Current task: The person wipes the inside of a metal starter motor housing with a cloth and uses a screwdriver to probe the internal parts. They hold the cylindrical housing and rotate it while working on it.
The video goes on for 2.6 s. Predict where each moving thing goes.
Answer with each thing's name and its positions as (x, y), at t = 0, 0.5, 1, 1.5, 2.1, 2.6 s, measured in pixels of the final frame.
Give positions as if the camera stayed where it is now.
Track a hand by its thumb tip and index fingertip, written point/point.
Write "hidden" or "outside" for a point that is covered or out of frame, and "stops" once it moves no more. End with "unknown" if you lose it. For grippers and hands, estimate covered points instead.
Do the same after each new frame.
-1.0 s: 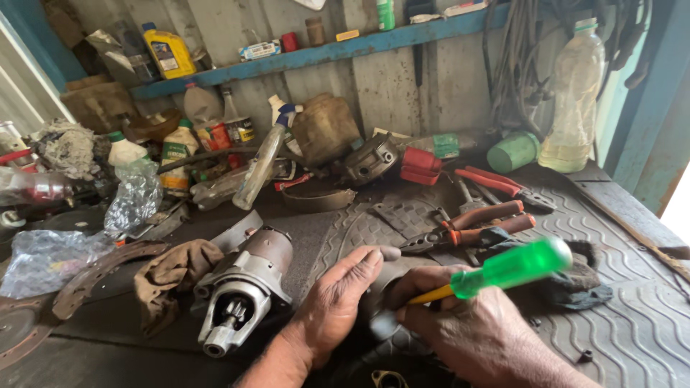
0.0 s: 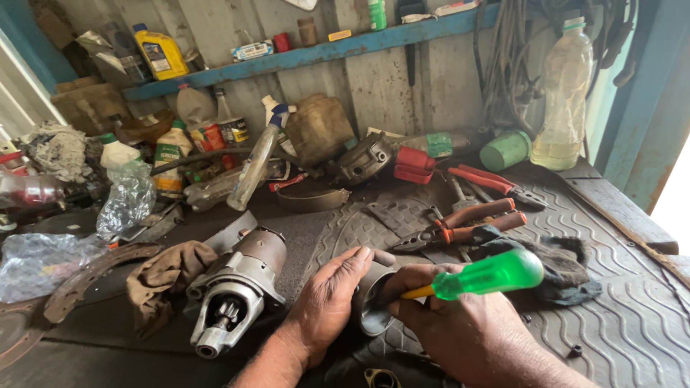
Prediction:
green-handled screwdriver with yellow shaft: (468, 280) (472, 272) (477, 250) stops
left hand: (363, 254)/(390, 268) (362, 252)/(390, 267) (366, 256)/(392, 267) (367, 255)/(393, 267) (365, 254)/(391, 266) (367, 276)/(396, 264)
right hand: (391, 315)/(391, 299) (394, 308)/(394, 297) (391, 296)/(396, 290) (397, 299)/(402, 293) (399, 301)/(405, 291) (395, 292)/(400, 283)

